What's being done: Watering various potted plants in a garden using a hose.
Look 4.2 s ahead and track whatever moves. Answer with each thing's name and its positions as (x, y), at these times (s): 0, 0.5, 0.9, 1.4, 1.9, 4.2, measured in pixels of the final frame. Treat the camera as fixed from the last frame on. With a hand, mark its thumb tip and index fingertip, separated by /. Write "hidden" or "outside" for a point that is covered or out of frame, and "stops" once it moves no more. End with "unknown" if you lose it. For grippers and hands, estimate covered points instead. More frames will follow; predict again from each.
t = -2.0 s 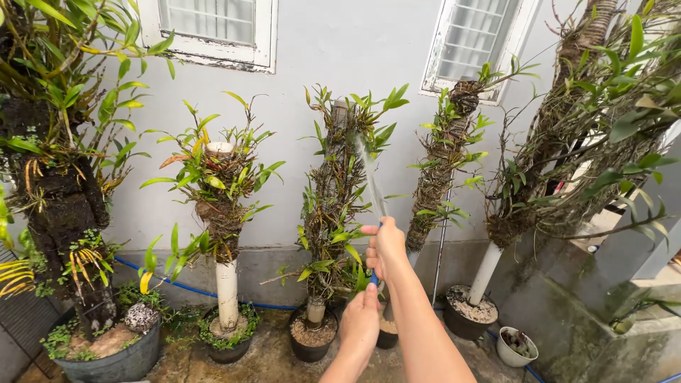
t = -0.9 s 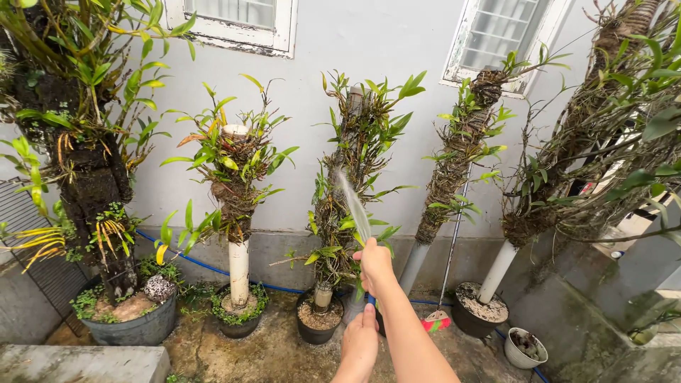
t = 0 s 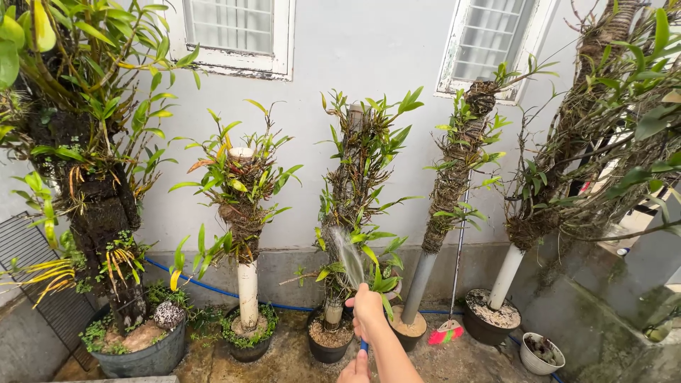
blue garden hose: (364, 346) (425, 288) (464, 306) (471, 328) (470, 344) outside
left hand: (360, 351)/(371, 375) (419, 296)/(432, 323) (459, 315)/(467, 332) (463, 338)/(474, 363) (464, 355)/(472, 375) outside
right hand: (367, 284)/(349, 302) (429, 224)/(406, 238) (460, 244)/(439, 261) (467, 272)/(449, 288) (465, 284)/(447, 301) (430, 376)/outside

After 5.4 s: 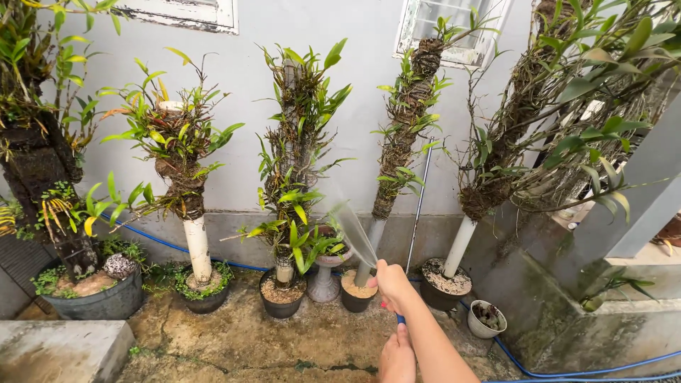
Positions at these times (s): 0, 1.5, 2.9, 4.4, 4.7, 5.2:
blue garden hose: (401, 318) (421, 299) (392, 252) (365, 239) (360, 225) (367, 192)
left hand: (398, 326)/(408, 345) (417, 306)/(429, 315) (385, 259)/(388, 286) (358, 244)/(363, 269) (354, 228)/(358, 255) (356, 195)/(366, 218)
right hand: (384, 264)/(372, 286) (405, 242)/(392, 262) (415, 195)/(392, 204) (385, 187)/(364, 195) (383, 172)/(363, 182) (388, 138)/(369, 149)

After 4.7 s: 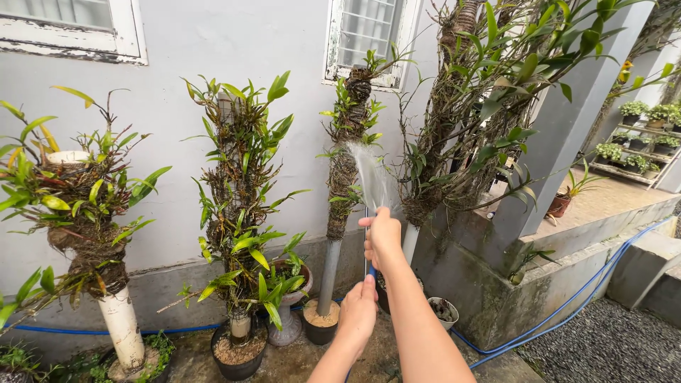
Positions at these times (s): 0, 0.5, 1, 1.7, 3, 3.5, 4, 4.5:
blue garden hose: (370, 270) (375, 235) (381, 229) (366, 250) (360, 287) (349, 346) (358, 318) (353, 359)
left hand: (365, 276)/(376, 304) (366, 241)/(381, 263) (373, 237)/(386, 263) (358, 257)/(370, 281) (353, 294)/(360, 322) (344, 352)/(352, 379) (353, 324)/(360, 353) (348, 365)/outside
right hand: (383, 210)/(362, 223) (384, 176)/(364, 189) (390, 171)/(371, 187) (376, 192)/(354, 205) (374, 229)/(353, 240) (358, 288)/(339, 303) (370, 254)/(349, 265) (361, 297)/(340, 311)

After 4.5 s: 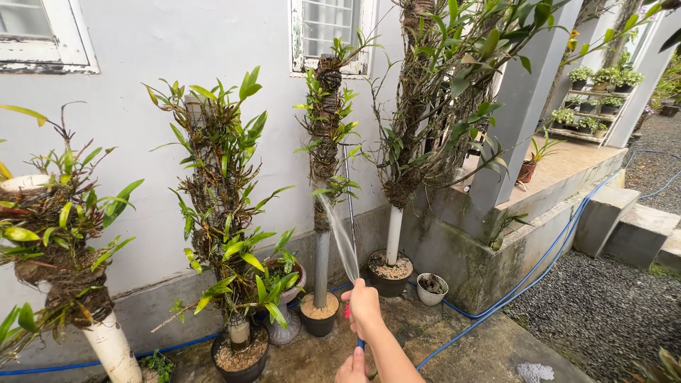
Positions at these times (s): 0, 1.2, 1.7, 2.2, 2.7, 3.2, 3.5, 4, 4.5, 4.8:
blue garden hose: (361, 343) (385, 276) (402, 290) (427, 324) (465, 296) (490, 223) (472, 185) (453, 162) (445, 158) (448, 157)
left hand: (355, 350)/(368, 371) (378, 282)/(389, 309) (397, 296)/(407, 322) unknown
right hand: (362, 282)/(344, 299) (390, 211)/(369, 226) (405, 230)/(387, 244) (419, 272)/(405, 287) (481, 240)/(458, 250) (512, 155)/(490, 165) (495, 114)/(470, 127) (475, 92)/(451, 105) (466, 87)/(442, 100) (471, 86)/(447, 101)

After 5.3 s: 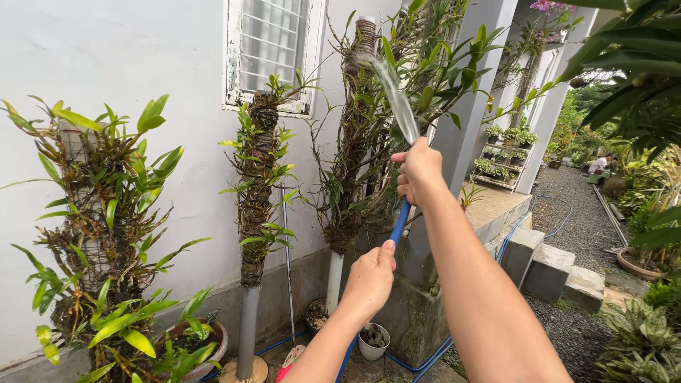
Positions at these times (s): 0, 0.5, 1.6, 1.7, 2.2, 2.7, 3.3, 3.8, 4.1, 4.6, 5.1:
blue garden hose: (400, 222) (410, 224) (388, 224) (384, 222) (366, 225) (385, 245) (389, 264) (396, 272) (405, 272) (415, 271) (418, 306)
left hand: (386, 241)/(393, 275) (398, 242)/(402, 277) (374, 243)/(382, 277) (371, 241)/(377, 276) (353, 244)/(358, 278) (374, 264)/(382, 298) (378, 282)/(386, 314) (384, 289)/(392, 322) (394, 288)/(403, 320) (404, 289)/(414, 321) (408, 325)/(418, 357)
right hand: (425, 142)/(397, 156) (433, 141)/(404, 158) (413, 145)/(386, 160) (409, 144)/(383, 158) (387, 146)/(362, 160) (404, 168)/(379, 184) (404, 189)/(382, 202) (410, 201)/(391, 212) (422, 200)/(400, 213) (431, 199)/(409, 211) (427, 238)/(408, 250)

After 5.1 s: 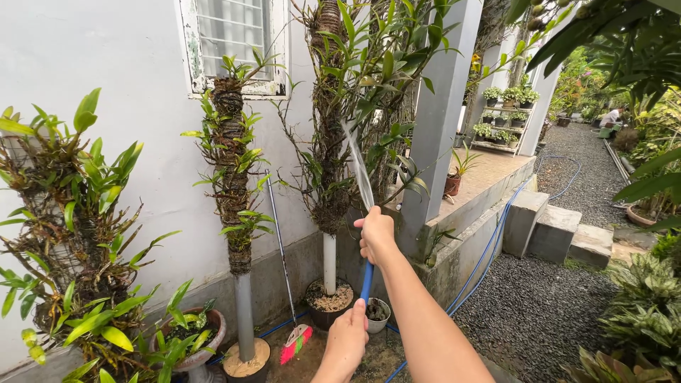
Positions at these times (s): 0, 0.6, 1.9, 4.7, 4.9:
blue garden hose: (367, 281) (372, 277) (347, 300) (297, 333) (300, 307)
left hand: (357, 301)/(365, 332) (362, 297)/(372, 328) (336, 319)/(343, 349) (294, 354)/outside (297, 330)/(303, 357)
right hand: (377, 210)/(358, 225) (385, 204)/(363, 218) (358, 231)/(338, 245) (308, 258)/(290, 271) (308, 225)/(291, 238)

